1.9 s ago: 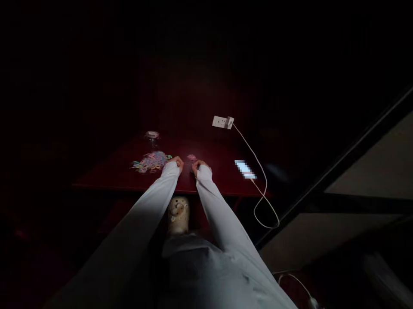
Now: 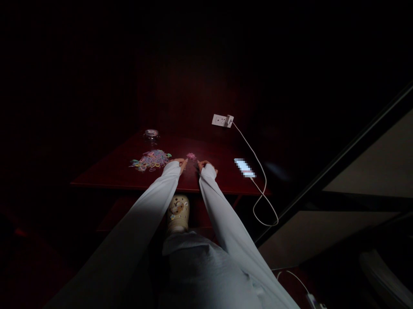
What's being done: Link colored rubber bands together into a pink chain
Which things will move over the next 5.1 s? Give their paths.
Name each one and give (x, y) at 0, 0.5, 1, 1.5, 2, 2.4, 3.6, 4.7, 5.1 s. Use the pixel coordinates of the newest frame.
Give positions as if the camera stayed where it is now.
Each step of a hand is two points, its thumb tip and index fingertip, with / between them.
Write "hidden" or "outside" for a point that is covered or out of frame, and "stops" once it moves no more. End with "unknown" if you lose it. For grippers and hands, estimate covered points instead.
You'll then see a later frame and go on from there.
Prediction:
left hand: (187, 160)/(184, 169) (186, 160)/(184, 168) (186, 160)/(184, 168) (186, 161)/(184, 168) (186, 161)/(184, 169) (191, 165)/(188, 172) (159, 163)/(152, 155) (150, 155)/(149, 150) (152, 157)/(157, 156)
right hand: (199, 161)/(198, 167) (202, 161)/(199, 165) (199, 162)/(197, 162) (195, 163)/(193, 159) (196, 164)/(196, 163) (193, 165)/(189, 166) (177, 170)/(175, 163) (180, 168)/(176, 166) (180, 168)/(176, 166)

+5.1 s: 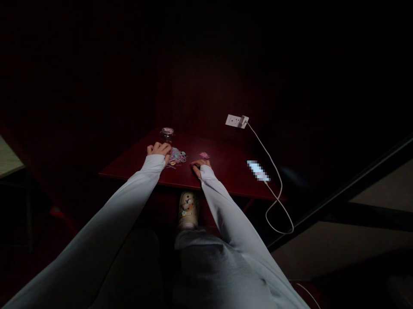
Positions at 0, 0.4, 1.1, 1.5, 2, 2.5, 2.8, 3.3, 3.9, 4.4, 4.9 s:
left hand: (167, 154)/(172, 153) (166, 156)/(168, 156) (169, 159)/(168, 157) (167, 155)/(167, 156) (169, 158)/(167, 158) (169, 154)/(169, 155) (169, 154)/(169, 156) (167, 152)/(167, 154) (167, 153)/(167, 155) (171, 152)/(171, 155) (195, 159)/(195, 162)
right hand: (193, 166)/(189, 164) (193, 166)/(189, 165) (193, 165)/(189, 165) (193, 165)/(189, 165) (193, 166)/(189, 165) (194, 165)/(189, 166) (193, 165)/(189, 165) (194, 166)/(188, 166) (193, 166)/(188, 165) (192, 166)/(188, 165) (200, 156)/(197, 161)

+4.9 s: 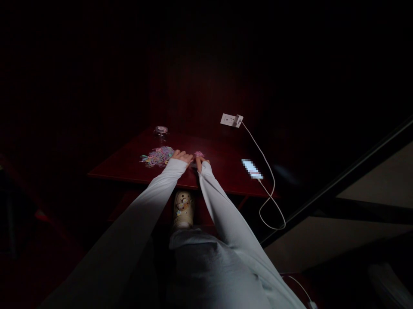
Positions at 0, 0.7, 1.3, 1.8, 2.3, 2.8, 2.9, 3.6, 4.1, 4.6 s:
right hand: (195, 155)/(192, 160) (195, 155)/(193, 162) (193, 157)/(192, 166) (204, 158)/(202, 163) (195, 157)/(193, 166) (195, 156)/(193, 165) (195, 156)/(193, 166) (194, 156)/(193, 166) (201, 157)/(199, 165) (202, 158)/(199, 166)

